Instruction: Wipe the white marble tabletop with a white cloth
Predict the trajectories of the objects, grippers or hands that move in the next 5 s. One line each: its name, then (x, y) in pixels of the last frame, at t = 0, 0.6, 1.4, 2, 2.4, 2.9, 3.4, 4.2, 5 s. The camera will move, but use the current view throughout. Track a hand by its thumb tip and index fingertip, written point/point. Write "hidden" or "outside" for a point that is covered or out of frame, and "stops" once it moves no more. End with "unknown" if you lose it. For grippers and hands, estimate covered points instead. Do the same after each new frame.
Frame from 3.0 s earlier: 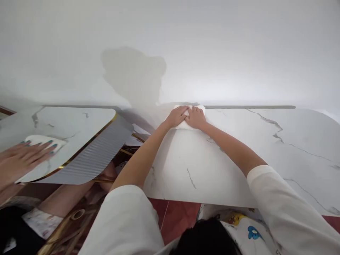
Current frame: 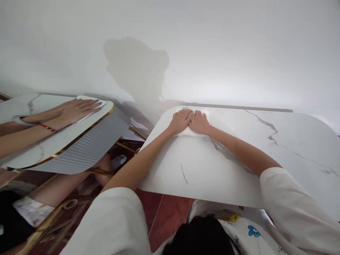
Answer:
white folded cloth: (191, 123) (194, 114) (203, 117) (199, 142) (192, 169) (198, 178) (208, 171) (214, 119) (216, 114)
left hand: (189, 119)/(194, 113) (193, 110)/(196, 105) (202, 115)/(205, 110) (196, 137)/(200, 127) (191, 162)/(197, 148) (194, 174)/(201, 157) (206, 168)/(210, 152) (214, 116)/(216, 111) (218, 110)/(219, 106)
right hand: (190, 121)/(191, 114) (195, 111)/(195, 106) (204, 117)/(205, 111) (194, 142)/(200, 129) (190, 170)/(196, 150) (197, 181)/(199, 160) (207, 175)/(208, 153) (216, 118)/(214, 112) (219, 112)/(218, 106)

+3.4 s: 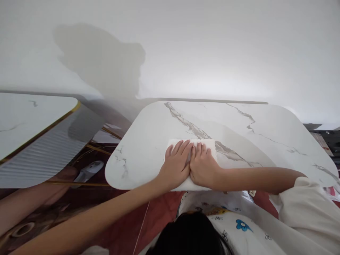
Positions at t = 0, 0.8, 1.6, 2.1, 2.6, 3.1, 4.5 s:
white folded cloth: (192, 164) (197, 113) (199, 109) (206, 110) (206, 120) (205, 159) (220, 161)
left hand: (189, 160)/(194, 145) (197, 110)/(199, 106) (201, 105)/(202, 101) (206, 107)/(208, 102) (206, 119)/(208, 112) (204, 151)/(205, 138) (218, 155)/(220, 141)
right hand: (191, 167)/(192, 147) (199, 112)/(197, 106) (203, 107)/(201, 101) (208, 109)/(206, 102) (208, 120)/(207, 112) (208, 154)/(206, 140) (224, 156)/(219, 143)

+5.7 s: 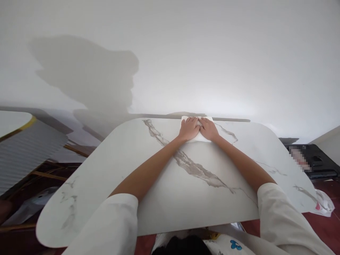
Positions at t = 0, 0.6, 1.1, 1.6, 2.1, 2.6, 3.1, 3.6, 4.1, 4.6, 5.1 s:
white folded cloth: (197, 128) (201, 128) (205, 128) (204, 134) (201, 165) (202, 189) (216, 194) (224, 192) (220, 173) (214, 150) (211, 133)
left hand: (197, 125)/(200, 120) (201, 124)/(203, 120) (205, 125)/(207, 119) (205, 132)/(207, 125) (203, 162)/(203, 150) (201, 186)/(203, 168) (216, 189)/(216, 171) (222, 189)/(224, 170) (222, 173)/(221, 156) (215, 148)/(216, 138) (211, 130)/(214, 125)
right hand: (201, 126)/(198, 120) (206, 125)/(201, 120) (209, 122)/(205, 119) (208, 129)/(206, 125) (206, 159)/(203, 149) (208, 183)/(204, 168) (222, 187)/(215, 170) (229, 184)/(222, 168) (225, 168)/(219, 156) (219, 145)/(214, 139) (215, 128)/(210, 125)

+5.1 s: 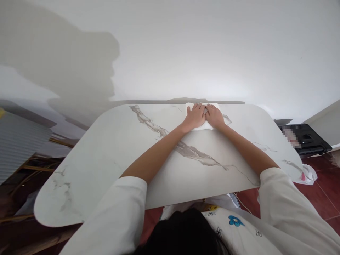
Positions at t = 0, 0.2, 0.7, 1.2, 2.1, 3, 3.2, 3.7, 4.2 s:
white folded cloth: (203, 116) (202, 114) (202, 114) (210, 111) (216, 135) (225, 169) (231, 167) (230, 150) (221, 126)
left hand: (203, 113)/(206, 108) (202, 111)/(205, 105) (203, 110)/(205, 105) (212, 109)/(213, 102) (219, 134)/(218, 124) (228, 168)/(227, 150) (235, 167)/(232, 149) (234, 150)/(232, 137) (226, 123)/(225, 116)
right hand: (208, 111)/(203, 109) (207, 109)/(202, 107) (207, 109)/(203, 106) (216, 107)/(212, 102) (222, 132)/(217, 123) (232, 163)/(224, 148) (239, 162)/(231, 148) (236, 145)/(230, 135) (227, 122)/(222, 116)

